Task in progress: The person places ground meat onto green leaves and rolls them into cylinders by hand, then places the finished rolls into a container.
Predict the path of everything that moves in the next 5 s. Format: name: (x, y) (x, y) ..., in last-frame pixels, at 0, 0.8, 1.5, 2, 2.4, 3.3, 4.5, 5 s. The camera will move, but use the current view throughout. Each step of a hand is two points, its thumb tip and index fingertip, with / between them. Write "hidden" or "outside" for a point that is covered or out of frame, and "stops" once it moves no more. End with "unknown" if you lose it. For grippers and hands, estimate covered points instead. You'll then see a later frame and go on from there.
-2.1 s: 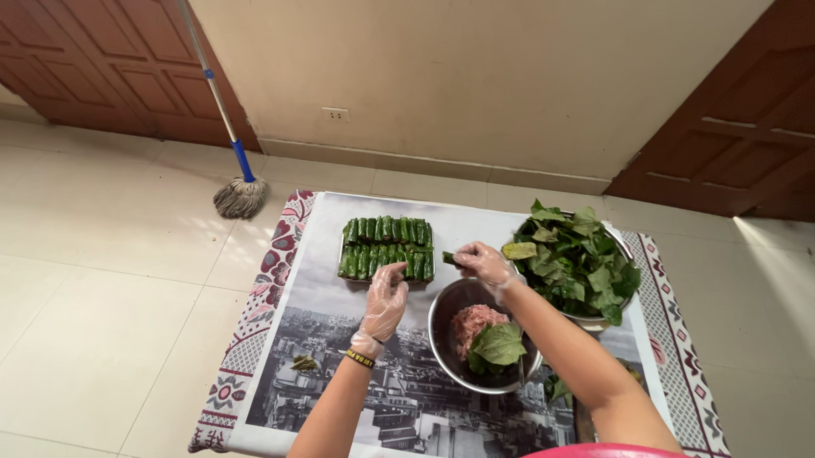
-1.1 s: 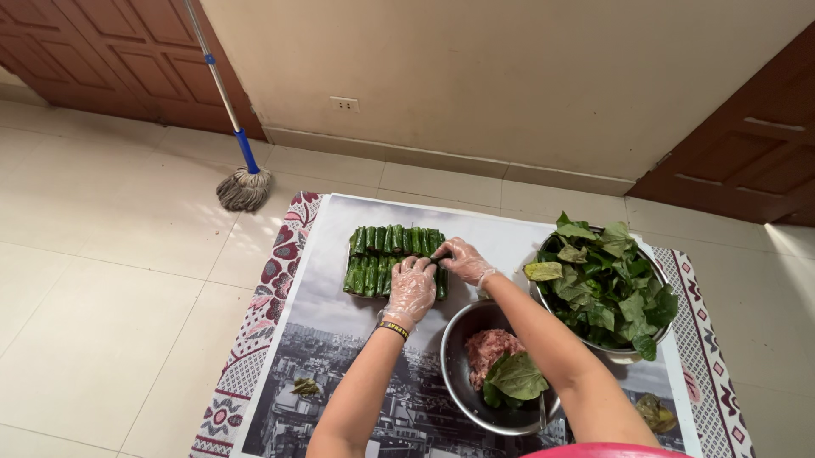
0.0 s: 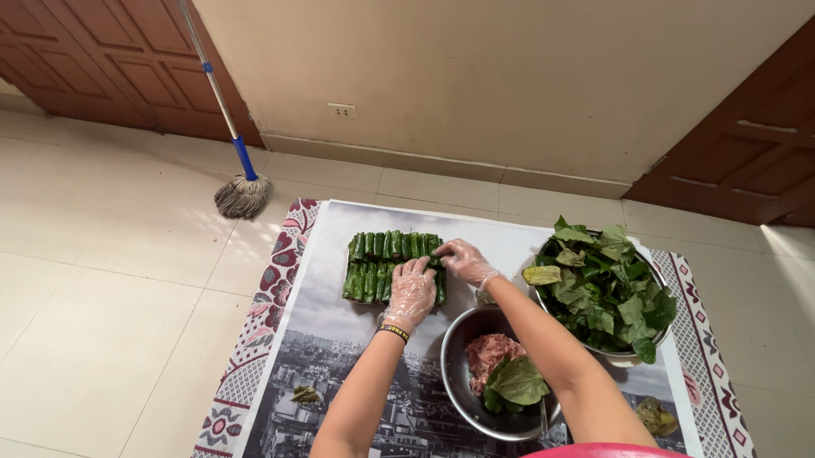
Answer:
green wrapping leaf: (518, 380) (518, 380) (518, 380) (535, 387) (552, 392) (595, 417) (572, 393) (578, 407)
kitchen knife: (605, 449) (605, 449) (605, 449) (605, 449) (605, 449) (605, 449) (620, 433) (612, 440)
left hand: (431, 284)/(432, 273) (439, 282)/(432, 259) (526, 365)/(531, 341) (537, 363)/(529, 359) (553, 385)/(560, 369) (587, 408)/(590, 396) (571, 389)/(571, 375) (583, 394)/(588, 386)
right hand: (443, 262)/(437, 259) (444, 263)/(445, 237) (630, 358)/(609, 346) (659, 418)/(646, 406) (614, 451)/(592, 426) (621, 431)/(612, 403) (634, 447)/(604, 418) (620, 451)/(596, 400)

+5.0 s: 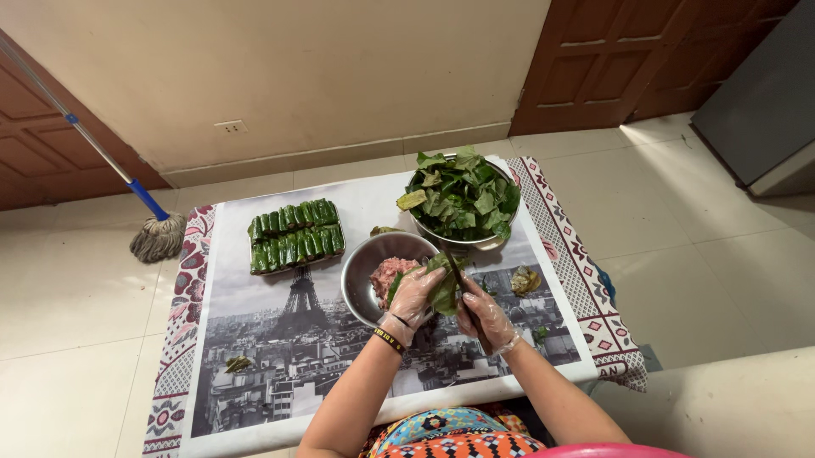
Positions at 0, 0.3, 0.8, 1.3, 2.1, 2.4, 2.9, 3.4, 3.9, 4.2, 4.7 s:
green wrapping leaf: (443, 282) (446, 281) (447, 282) (426, 277) (417, 285) (425, 252) (389, 273) (401, 279) (423, 278) (411, 277) (408, 274)
green wrapping leaf: hidden hidden hidden hidden hidden hidden (458, 269) (469, 242) (465, 256) (418, 267) (411, 267)
kitchen knife: (463, 293) (468, 291) (476, 270) (484, 288) (495, 305) (501, 315) (501, 315) (501, 315) hidden hidden hidden
left hand: (441, 271)/(448, 265) (442, 267)/(450, 261) (441, 269)/(448, 261) (414, 271)/(417, 256) (423, 305)/(423, 290) (425, 271)/(422, 260) (386, 262)/(390, 259) (394, 270)/(401, 267) (415, 273)/(421, 271) (403, 265)/(418, 266) (404, 269)/(410, 261)
right hand: (466, 296)/(452, 272) (462, 297)/(457, 268) (469, 282)/(478, 256) (471, 298)/(481, 280) (430, 295)/(427, 292) (434, 254)/(424, 243) (461, 277)/(456, 268) (479, 250)/(476, 246) (459, 255)/(462, 249) (430, 284)/(421, 276) (441, 272)/(438, 258)

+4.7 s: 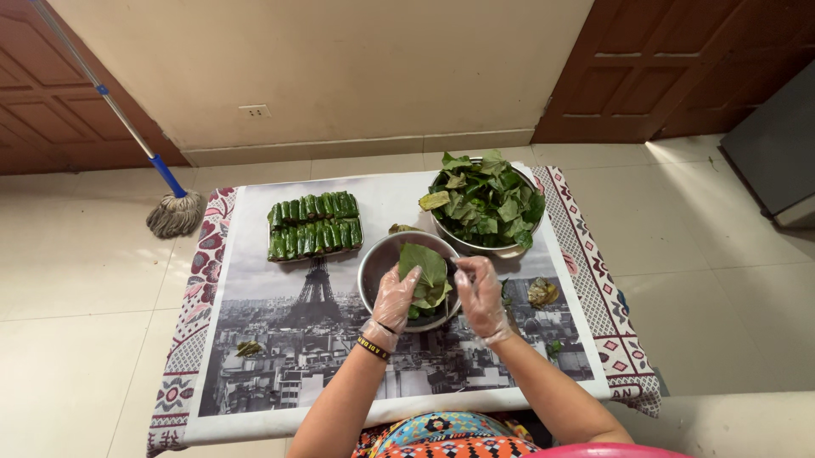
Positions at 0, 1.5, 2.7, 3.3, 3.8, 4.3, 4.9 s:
green wrapping leaf: (422, 274) (433, 274) (423, 275) (412, 272) (361, 268) (349, 287) (363, 284)
green wrapping leaf: (425, 266) (435, 269) (424, 271) (412, 268) (362, 268) (350, 287) (364, 284)
left hand: (418, 267)/(425, 260) (430, 262)/(432, 265) (417, 268)/(410, 260) (408, 266)/(411, 258) (354, 257)/(355, 250) (338, 274)/(340, 268) (355, 274)/(358, 268)
right hand: (457, 275)/(454, 260) (444, 269)/(446, 262) (431, 281)/(438, 286) (417, 276)/(422, 267) (405, 258)/(407, 257) (429, 293)/(418, 280) (404, 280)/(399, 261)

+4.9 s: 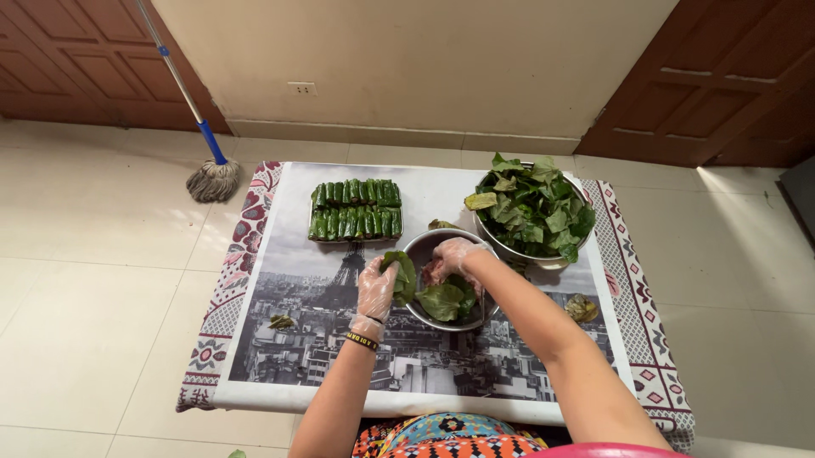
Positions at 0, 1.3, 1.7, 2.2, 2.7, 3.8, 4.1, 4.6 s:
green wrapping leaf: (401, 274) (433, 278) (433, 275) stops
portion of ground meat: (437, 271) (431, 259) stops
left hand: (395, 263)/(398, 256) (431, 266)/(439, 259) (434, 259)/(444, 258) (441, 261)/(441, 254) (434, 263)/(436, 255) (432, 263)/(436, 250) (437, 264)/(438, 253) (441, 269)/(438, 256)
right hand: (440, 276)/(436, 256) (440, 277)/(426, 250) (440, 275)/(435, 247) (440, 268)/(441, 251) (462, 259)/(462, 254) (456, 261)/(450, 246) (444, 267)/(443, 255) (445, 266)/(447, 259)

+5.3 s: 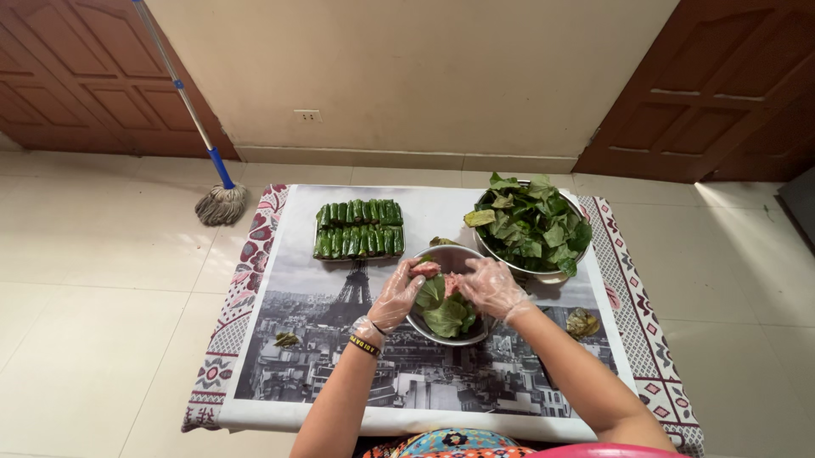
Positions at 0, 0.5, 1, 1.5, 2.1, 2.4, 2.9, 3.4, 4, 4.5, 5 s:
green wrapping leaf: (429, 285) (443, 288) (439, 287) (444, 287) (444, 286) (440, 287) (441, 277) (438, 277) (437, 265) (431, 262) (425, 262)
left hand: (423, 277)/(428, 262) (437, 278)/(441, 268) (446, 286)/(449, 271) (445, 300)/(453, 280) (440, 285)/(444, 272) (434, 289)/(443, 272) (431, 271)/(439, 261) (434, 271)/(441, 259) (437, 271)/(440, 261) (430, 276)/(428, 264) (430, 272)/(424, 271)
right hand: (462, 286)/(455, 271) (444, 280)/(443, 267) (442, 286)/(430, 271) (445, 302)/(430, 284) (443, 281)/(434, 275) (440, 288)/(429, 267) (457, 266)/(443, 253) (450, 267)/(436, 255) (447, 270)/(442, 260) (443, 267)/(438, 261) (437, 271)/(433, 270)

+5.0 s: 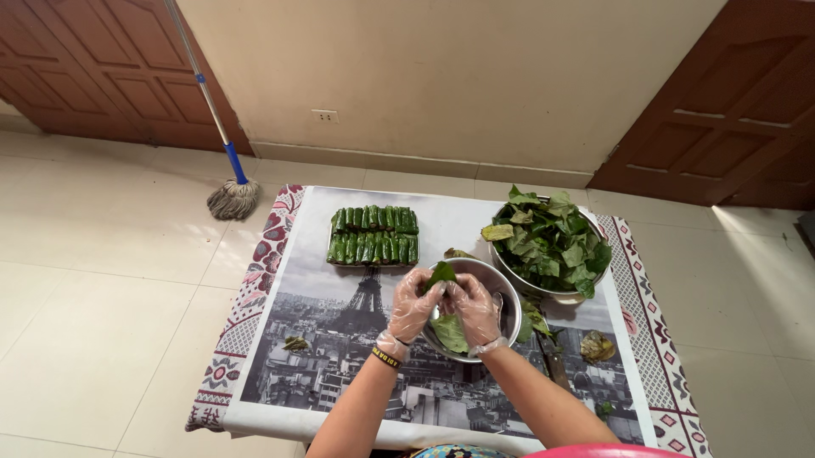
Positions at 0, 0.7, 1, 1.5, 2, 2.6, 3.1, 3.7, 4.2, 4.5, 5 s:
green wrapping leaf: (441, 275) (433, 279) (432, 280) (413, 272) (387, 230) (386, 233) (386, 232) (386, 227) hidden hidden hidden
green wrapping leaf: (450, 333) (450, 333) (450, 333) (450, 333) (450, 333) (450, 333) (450, 333) (450, 333) (450, 333) (464, 329) (477, 321)
left hand: (445, 286)/(440, 284) (432, 285)/(431, 279) (422, 279)/(424, 273) (413, 278)/(413, 267) (397, 275)/(393, 252) (401, 277)/(393, 257) (402, 277)/(394, 257) (394, 279)/(394, 258) (447, 315)/(445, 299) (449, 320)/(448, 312) (489, 305)/(486, 304)
right hand: (452, 285)/(448, 283) (437, 287)/(437, 281) (427, 284)/(431, 277) (423, 277)/(423, 271) (385, 230)/(384, 224) (385, 235)/(384, 233) (391, 235)/(385, 233) (398, 227)/(394, 221) (582, 266)/(571, 261) (583, 316)/(572, 308) (500, 317)/(497, 311)

